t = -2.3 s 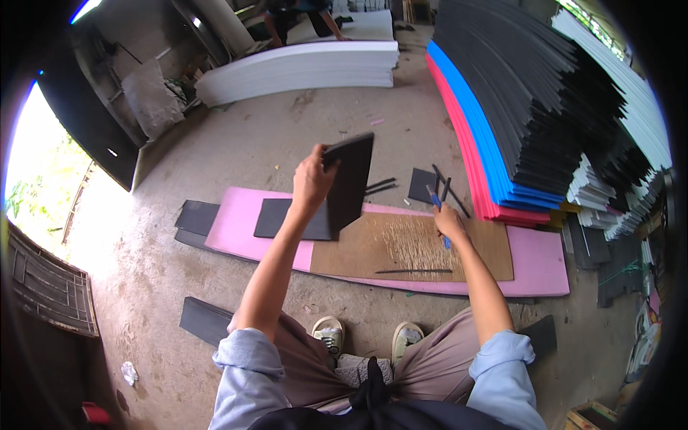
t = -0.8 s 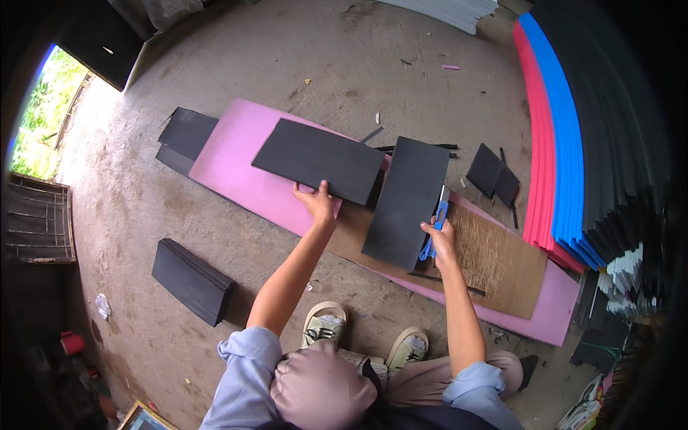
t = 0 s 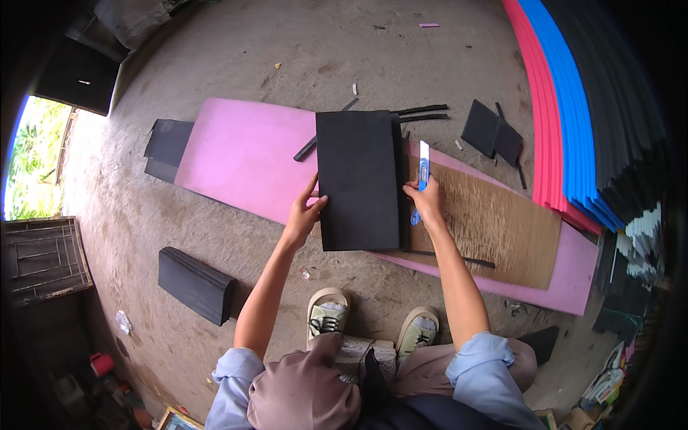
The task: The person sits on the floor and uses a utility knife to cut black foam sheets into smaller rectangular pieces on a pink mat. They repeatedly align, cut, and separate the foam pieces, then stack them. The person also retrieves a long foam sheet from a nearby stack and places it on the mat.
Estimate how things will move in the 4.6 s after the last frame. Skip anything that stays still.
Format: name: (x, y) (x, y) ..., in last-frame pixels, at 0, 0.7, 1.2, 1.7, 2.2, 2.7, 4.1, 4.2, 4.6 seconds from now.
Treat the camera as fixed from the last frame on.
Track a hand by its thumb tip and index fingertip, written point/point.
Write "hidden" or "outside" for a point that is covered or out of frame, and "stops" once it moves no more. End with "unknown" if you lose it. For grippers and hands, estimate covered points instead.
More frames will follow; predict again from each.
blue utility knife: (421, 181) (419, 180) (420, 181) (418, 179) (418, 181) (411, 177) (410, 204) (412, 232) (413, 272)
left hand: (326, 198)/(317, 173) (340, 205)/(323, 178) (339, 205)/(326, 179) (373, 258)/(381, 212) (372, 255)/(385, 212) (376, 254)/(384, 212) (378, 216)/(372, 150) stops
right hand: (406, 187)/(414, 182) (402, 188)/(411, 183) (402, 187)/(411, 183) (402, 188)/(411, 183) (402, 187)/(410, 183) (398, 185)/(407, 180) (407, 193)/(407, 196) (412, 222)/(411, 221) (410, 276)/(414, 269)

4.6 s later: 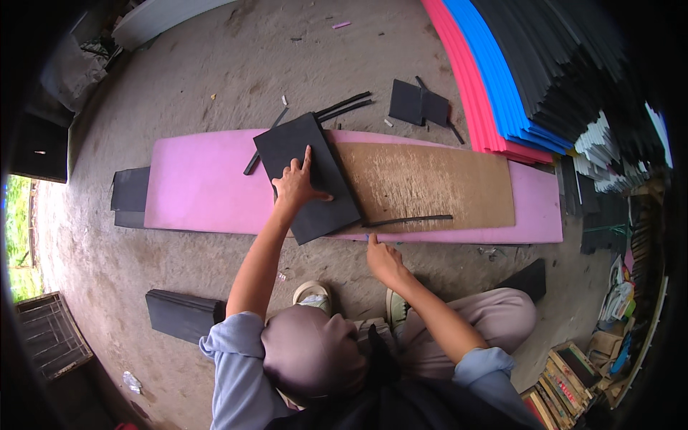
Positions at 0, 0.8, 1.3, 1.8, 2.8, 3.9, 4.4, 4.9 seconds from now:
blue utility knife: (376, 245) (327, 137) (369, 228) (377, 191) (367, 135) (396, 162) (383, 168) (385, 176)
black foam rectangle: hidden hidden hidden hidden (329, 156) (336, 200) (337, 204) (342, 203)
black foam template rectangle: (307, 177) (301, 173) (302, 178) (300, 177) (252, 179) (250, 190) stops
left hand: (327, 202)/(307, 147) (330, 205)/(305, 149) (330, 202)/(306, 148) (327, 203)/(298, 156) (281, 198)/(256, 163) (327, 171)/(315, 149) (353, 156)/(347, 130) (356, 155)/(344, 140)
right hand: (374, 249)/(377, 243) (320, 128)/(323, 134) (364, 215)/(366, 215) (362, 188)/(373, 193) (351, 146)/(361, 135) (396, 181)/(403, 167) (380, 190)/(399, 178) (382, 198)/(401, 191)

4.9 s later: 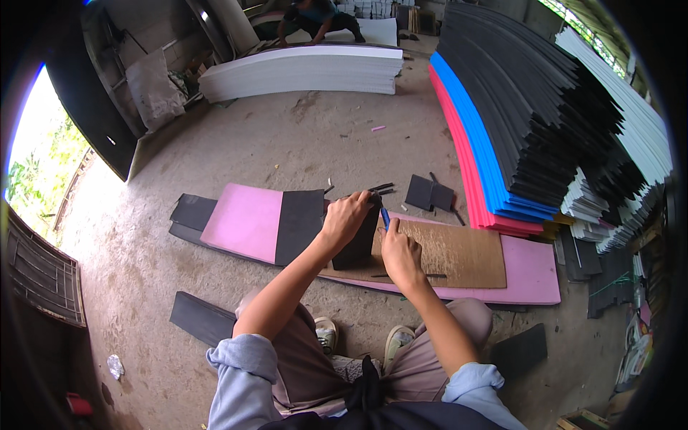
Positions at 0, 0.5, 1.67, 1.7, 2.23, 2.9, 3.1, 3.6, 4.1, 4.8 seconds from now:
blue utility knife: (385, 218) (381, 217) (379, 233) (378, 233) (382, 234) (381, 242) (376, 252) (385, 261) (377, 245) (409, 238)
black foam rectangle: (358, 236) (357, 239) (358, 243) (358, 244) (360, 238) (359, 239) (360, 239) (350, 227) (358, 230) (345, 221)
left hand: (370, 207)/(364, 197) (368, 214)/(362, 203) (376, 212)/(372, 205) (376, 212)/(372, 205) (380, 215)/(369, 200) (377, 217)/(369, 204) (376, 218)/(368, 205) (365, 206)/(357, 195) (376, 210)/(366, 199) (347, 189)/(333, 181)
right hand: (382, 231)/(395, 229) (381, 231)/(392, 227) (377, 242)/(386, 240) (376, 241)/(385, 240) (382, 246)/(391, 245) (379, 250)/(389, 251) (378, 266)/(383, 266) (386, 269)/(391, 269) (376, 251)/(382, 248) (401, 236)/(407, 241)

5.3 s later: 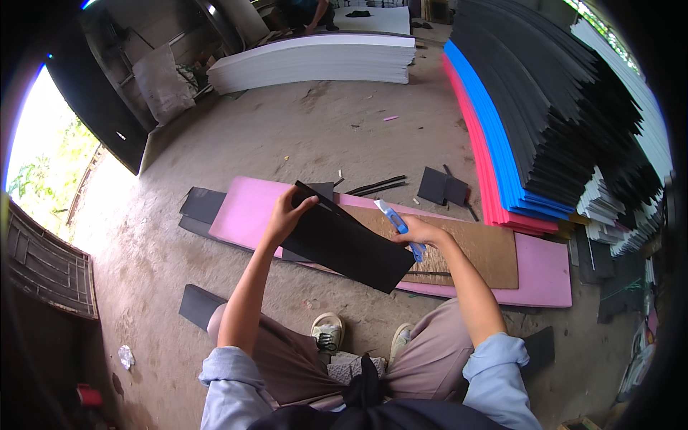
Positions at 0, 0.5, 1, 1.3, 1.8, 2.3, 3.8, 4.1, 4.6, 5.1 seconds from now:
blue utility knife: (399, 227) (403, 213) (387, 252) (381, 238) stops
black foam rectangle: (346, 243) (313, 242) (287, 221) (225, 208) (213, 310) stops
thin black foam offcut strip: (342, 212) (367, 195) stops
left hand: (315, 196)/(308, 194) (271, 219)/(259, 213) (264, 247)/(261, 240) (210, 239)/(206, 230) (237, 336)/(231, 335) (234, 342)/(230, 343) (340, 253)/(342, 249) (343, 251)/(345, 247) (324, 250)/(326, 246) (152, 239)/(157, 230)
right hand: (391, 238)/(394, 228) (394, 211)/(406, 207) (363, 231)/(370, 223) (280, 223)/(282, 229) (247, 304)/(248, 297) (244, 313)/(238, 304) (370, 245)/(366, 243) (379, 243)/(375, 242) (416, 273)/(409, 273) (456, 134)/(447, 140)

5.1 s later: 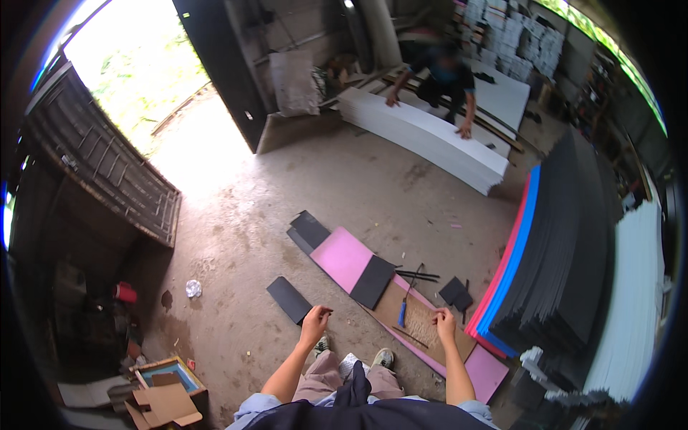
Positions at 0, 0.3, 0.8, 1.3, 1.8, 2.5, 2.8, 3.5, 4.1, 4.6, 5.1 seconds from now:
left hand: (328, 314)/(329, 311) (270, 348)/(272, 346) (209, 335)/(210, 333) (195, 282)/(196, 281) (201, 195)/(203, 198) (240, 124)/(241, 127) (257, 106)/(258, 109) (302, 75)/(302, 78) (328, 61)/(329, 63) (354, 41)/(355, 42) (375, 39)/(375, 41)
right hand: (439, 313)/(435, 312) (399, 333)/(395, 331) (268, 286)/(265, 286) (243, 250)/(240, 252) (245, 191)/(244, 193) (281, 135)/(280, 135) (297, 130)/(297, 131) (334, 89)/(334, 90) (362, 72)/(362, 72) (384, 52)/(383, 53) (396, 48)/(396, 49)

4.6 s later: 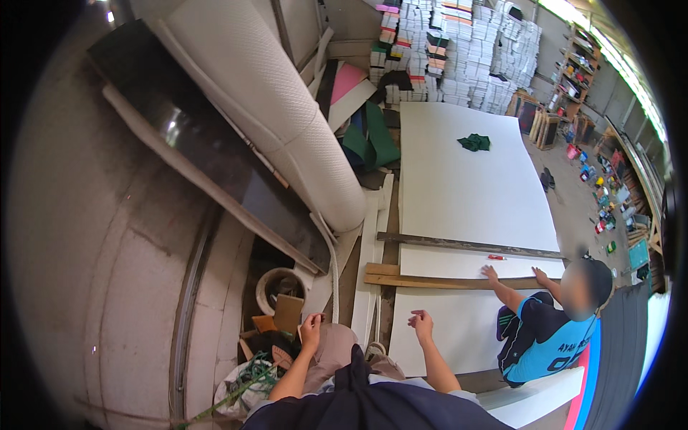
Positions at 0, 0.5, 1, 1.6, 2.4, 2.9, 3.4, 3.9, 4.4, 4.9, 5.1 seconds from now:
long black foam sheet: (326, 88) (326, 88) (326, 88) (326, 88) (326, 88) (326, 99) (324, 103) (324, 109) stops
left hand: (321, 315)/(324, 315) (340, 228)/(341, 230) (354, 167)/(356, 170) (361, 144)/(362, 146) (341, 126)/(342, 129) (329, 140)/(327, 154) (325, 137)/(328, 144) (324, 137)/(325, 148) (321, 133)/(319, 146) (326, 136)/(323, 146) (321, 134)/(320, 138)
right hand: (419, 316)/(414, 314) (419, 255)/(416, 252) (420, 183)/(416, 182) (416, 152)/(413, 154) (380, 108)/(377, 110) (363, 108)/(361, 111) (346, 114)/(346, 118) (333, 106)/(334, 114) (327, 111)/(327, 113) (329, 102)/(329, 104) (330, 99)/(328, 102)

